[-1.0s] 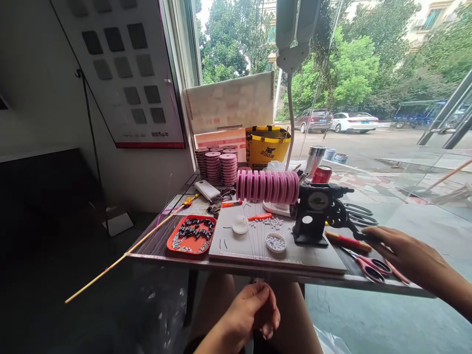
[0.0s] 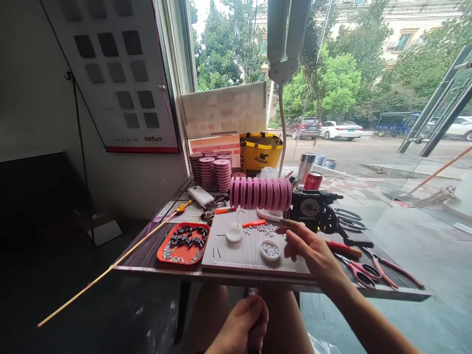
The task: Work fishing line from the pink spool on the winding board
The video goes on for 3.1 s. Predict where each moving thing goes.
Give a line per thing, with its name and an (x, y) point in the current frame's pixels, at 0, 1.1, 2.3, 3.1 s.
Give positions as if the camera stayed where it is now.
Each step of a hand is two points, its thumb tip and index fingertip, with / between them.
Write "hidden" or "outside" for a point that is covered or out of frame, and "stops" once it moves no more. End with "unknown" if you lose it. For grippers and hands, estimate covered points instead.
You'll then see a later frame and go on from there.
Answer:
bunch of thin fishing lines: (254, 260) (254, 255) (262, 225) (260, 223)
left hand: (262, 299)/(260, 320) (272, 310)/(277, 316) (284, 236)/(283, 246) (278, 235)/(276, 244)
right hand: (286, 231)/(279, 226) (272, 270)/(266, 267) (286, 221)/(285, 228) (264, 148)/(264, 164)

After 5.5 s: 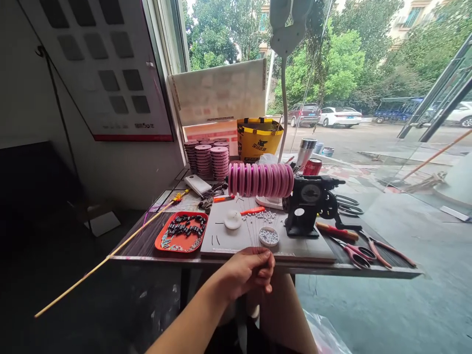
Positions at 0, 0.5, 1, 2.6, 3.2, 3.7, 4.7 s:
bunch of thin fishing lines: (257, 228) (256, 229) (252, 245) (250, 273) (252, 270) (251, 262) (255, 210)
left hand: (276, 252)/(271, 267) (270, 253)/(268, 266) (265, 288)/(262, 302) outside (268, 321)/(265, 337) (267, 315)/(263, 331) (264, 219)/(267, 227)

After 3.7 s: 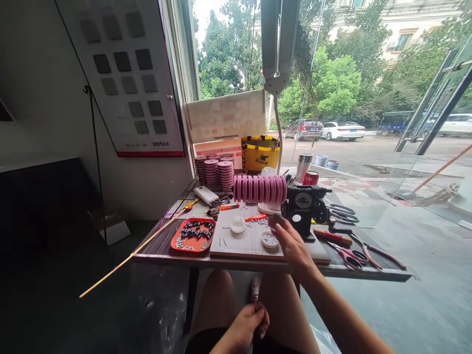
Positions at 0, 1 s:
bunch of thin fishing lines: (255, 261) (257, 212)
left hand: (269, 305)/(266, 322) (264, 218)/(267, 226)
right hand: (277, 224)/(273, 217) (275, 248)/(272, 240)

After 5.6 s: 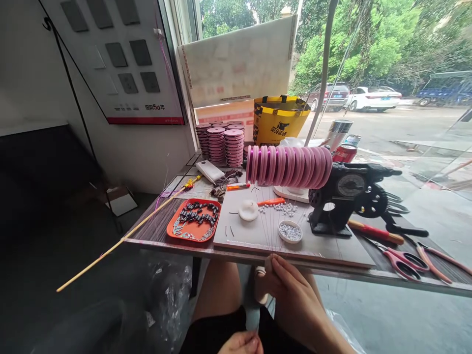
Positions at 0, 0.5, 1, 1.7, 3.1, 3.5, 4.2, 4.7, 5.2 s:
row of pink spools: (288, 166) (288, 166) (288, 166) (288, 166) (281, 167) (279, 166) (276, 165) (278, 166) (280, 167)
bunch of thin fishing lines: (271, 234) (272, 234) (272, 234) (276, 222) (270, 233) (270, 231) (271, 228) stops
right hand: (276, 266)/(271, 264) (275, 266)/(270, 262) (274, 265)/(271, 273) (275, 276)/(271, 279) (289, 156)/(283, 147) (289, 150)/(280, 146) (291, 148)/(280, 144) (287, 143)/(283, 156) (283, 138)/(288, 158)

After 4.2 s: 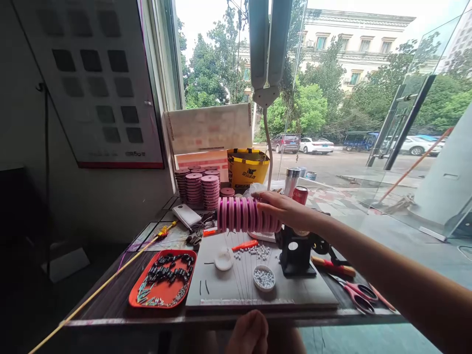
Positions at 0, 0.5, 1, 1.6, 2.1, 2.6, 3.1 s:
right hand: (256, 204)/(250, 198) (254, 199)/(254, 207) (251, 194)/(258, 208) (251, 196)/(252, 205) (253, 197)/(250, 206) unknown

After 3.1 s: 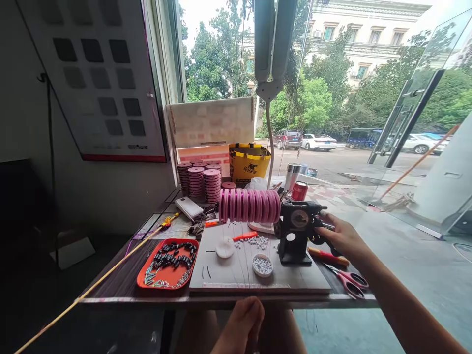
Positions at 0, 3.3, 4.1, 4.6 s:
bunch of thin fishing lines: (248, 267) (243, 263) (236, 230) (235, 236)
right hand: (315, 225)/(311, 217) (238, 191)/(246, 197) stops

